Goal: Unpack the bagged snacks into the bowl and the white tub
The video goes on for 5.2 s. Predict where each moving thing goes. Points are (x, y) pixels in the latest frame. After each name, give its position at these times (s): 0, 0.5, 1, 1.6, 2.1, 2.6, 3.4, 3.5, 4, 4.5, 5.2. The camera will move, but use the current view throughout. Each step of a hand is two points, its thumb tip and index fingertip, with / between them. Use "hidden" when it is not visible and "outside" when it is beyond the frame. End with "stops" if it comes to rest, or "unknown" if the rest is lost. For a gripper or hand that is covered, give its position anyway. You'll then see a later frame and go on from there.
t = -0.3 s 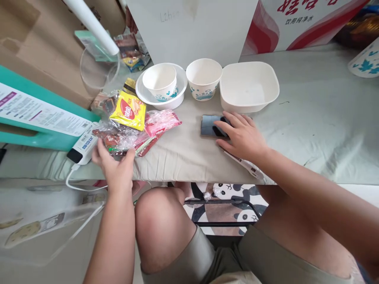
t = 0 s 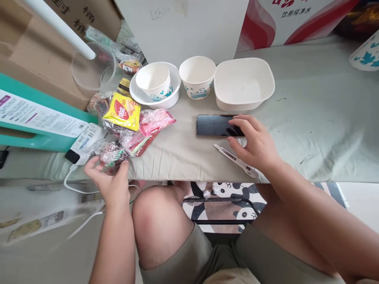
black smartphone: (220, 126) (223, 126) (222, 125) (229, 129) (226, 131) (227, 131) (234, 129) (234, 129) (230, 131) (230, 129) (249, 122)
white rectangular tub: (243, 84) (243, 84) (257, 85) (288, 86) (288, 86) (288, 86) (289, 81) stops
white round bowl with a paper cup nested in it: (155, 84) (155, 84) (155, 84) (155, 84) (176, 86) (180, 87) (180, 75) stops
pink Nabati wafer pack: (156, 121) (156, 121) (156, 121) (156, 121) (156, 121) (156, 121) (156, 121) (156, 121) (162, 112) (179, 101) (225, 125)
clear plastic wrap: (156, 121) (156, 121) (156, 121) (156, 121) (156, 121) (156, 121) (156, 121) (156, 121) (162, 112) (179, 101) (230, 154)
left hand: (130, 163)/(100, 157) (117, 171)/(95, 160) (208, 130)/(209, 120) (197, 119)/(197, 110) (178, 113)/(182, 109) (183, 109)/(186, 105) (222, 138)/(226, 123) (220, 134)/(223, 120) (165, 120)/(170, 102) (169, 110)/(162, 99) (219, 116)/(227, 110)
right hand: (231, 137)/(224, 125) (243, 133)/(240, 125) (270, 107)/(269, 103) (241, 132)/(237, 123) (236, 132)/(233, 126) (237, 132)/(233, 126) (293, 108)/(279, 101) (286, 110)/(276, 97) (246, 122)/(241, 112) (242, 125)/(237, 118) (218, 156)/(216, 156)

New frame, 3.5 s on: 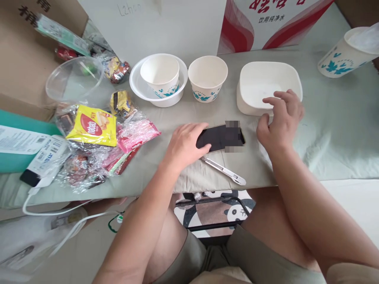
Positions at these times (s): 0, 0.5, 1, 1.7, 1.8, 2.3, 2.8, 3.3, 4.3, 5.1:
black smartphone: (219, 137) (215, 139) (214, 139) (232, 134) (232, 134) (232, 134) (220, 138) (220, 119) (223, 122) (223, 122)
pink Nabati wafer pack: (138, 133) (138, 124) (151, 120) (207, 140) (212, 144) (226, 142) (199, 130) (195, 134) (199, 136) (207, 143)
clear plastic wrap: (138, 131) (138, 124) (151, 120) (214, 172) (224, 163) (231, 142) (203, 130) (198, 134) (201, 137) (206, 153)
left hand: (205, 142)/(208, 127) (145, 131)/(148, 111) (144, 126)/(134, 114) (201, 127)/(210, 118) (209, 130)/(215, 120) (227, 152)/(216, 125) (200, 137)/(192, 116) (199, 139)/(191, 120) (187, 126)/(188, 114) (191, 128)/(189, 135)
right hand: (267, 116)/(258, 104) (230, 129)/(225, 120) (226, 133)/(221, 127) (202, 171)/(200, 171) (210, 162)/(211, 166) (232, 133)/(239, 124) (206, 148)/(210, 128) (216, 130)/(216, 107) (205, 150)/(205, 139) (208, 149)/(211, 133)

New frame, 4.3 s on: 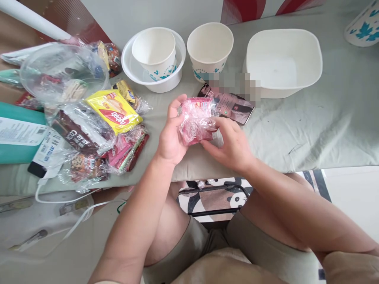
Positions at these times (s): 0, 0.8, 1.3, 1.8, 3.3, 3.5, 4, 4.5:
pink Nabati wafer pack: (197, 121) (207, 129) (217, 130) (331, 37) (272, 78) stops
clear plastic wrap: (198, 121) (206, 138) (192, 136) (176, 133) (200, 141) (198, 133) (199, 130) (221, 131)
left hand: (184, 109)/(185, 97) (189, 113)/(187, 121) (167, 102)/(169, 117) (147, 96)/(146, 109) (156, 94)/(163, 118) (149, 97)/(160, 113) (154, 100)/(153, 111) (183, 118)/(163, 92)
right hand: (205, 137)/(204, 125) (208, 137)/(212, 118) (219, 132)/(211, 126) (280, 81)/(270, 73) (251, 102)/(243, 118) (237, 113)/(237, 106) (233, 119)/(244, 95) (254, 114)/(279, 85)

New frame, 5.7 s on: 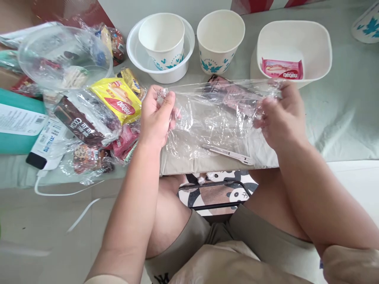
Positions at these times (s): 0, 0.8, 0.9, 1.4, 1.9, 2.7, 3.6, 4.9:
yellow Nabati and brown cocoa wafer pack bundle: (116, 100) (116, 100) (116, 100) (116, 100) (116, 100) (116, 100) (116, 100) (105, 83)
clear plastic wrap: (214, 117) (211, 131) (211, 131) (222, 102) (227, 106) (218, 119) (224, 114) hidden
clear plastic wrap: (116, 100) (116, 100) (116, 100) (116, 100) (116, 100) (116, 100) (116, 100) (103, 84)
left hand: (175, 87)/(167, 98) (177, 104)/(169, 114) (190, 127)/(179, 117) (178, 89)/(179, 81) (217, 120)/(214, 108) (220, 124)/(212, 100) (222, 126)/(223, 116) unknown
right hand: (252, 98)/(263, 92) (274, 98)/(264, 120) (273, 99)/(267, 106) (227, 117)/(229, 119) (231, 115)/(222, 104) (221, 122)/(224, 121) (220, 119)/(226, 114) (114, 103)/(109, 77)

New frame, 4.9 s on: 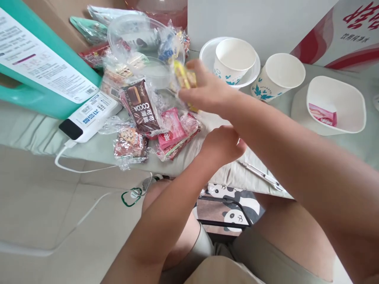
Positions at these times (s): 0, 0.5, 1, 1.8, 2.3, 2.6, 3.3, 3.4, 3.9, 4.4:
white utility knife: (262, 175) (262, 175) (263, 172) (290, 147) (303, 145) (282, 152) (273, 158) stops
yellow Nabati and brown cocoa wafer pack bundle: (182, 79) (284, 129) (257, 108) (268, 123) (264, 116) (270, 120) (261, 125) (266, 133) (282, 140) (280, 141)
clear plastic wrap: (181, 79) (284, 129) (258, 109) (269, 125) (265, 119) (271, 122) (261, 126) (266, 134) (284, 142) (280, 146)
right hand: (182, 98)/(184, 74) (287, 133)/(276, 128) (257, 173)/(257, 162) (289, 142)/(277, 155) (298, 144)/(284, 150) (279, 141)/(268, 154) (270, 152)/(270, 142) (276, 152)/(279, 140) (299, 152)/(299, 158) (294, 154)/(292, 153)

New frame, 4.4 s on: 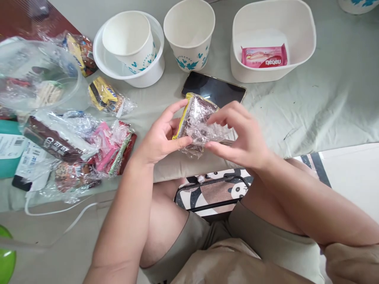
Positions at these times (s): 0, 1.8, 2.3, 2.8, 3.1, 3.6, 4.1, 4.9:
yellow Nabati and brown cocoa wafer pack bundle: (197, 122) (206, 113) (203, 141) (187, 144) (194, 169) (291, 16) (270, 44) (270, 44)
clear plastic wrap: (200, 128) (184, 116) (169, 140) (124, 134) (107, 131) (132, 136) (147, 141) (189, 95)
right hand: (208, 134)/(213, 131) (204, 117)/(214, 90) (198, 119)/(183, 131) (202, 155)/(174, 144) (212, 180)/(183, 168) (284, 53)/(293, 13) (207, 121)/(200, 81) (233, 85)/(239, 92)

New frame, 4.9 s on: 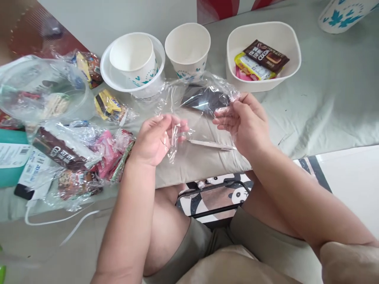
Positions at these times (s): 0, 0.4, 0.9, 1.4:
clear plastic wrap: (189, 106) (190, 124) (188, 124) (180, 128)
left hand: (161, 100)/(171, 117) (122, 102)/(139, 124) (131, 114)/(134, 119) (104, 110)/(113, 109)
right hand: (229, 97)/(235, 103) (248, 101)/(257, 83) (245, 101)/(258, 80) (237, 107)/(236, 107)

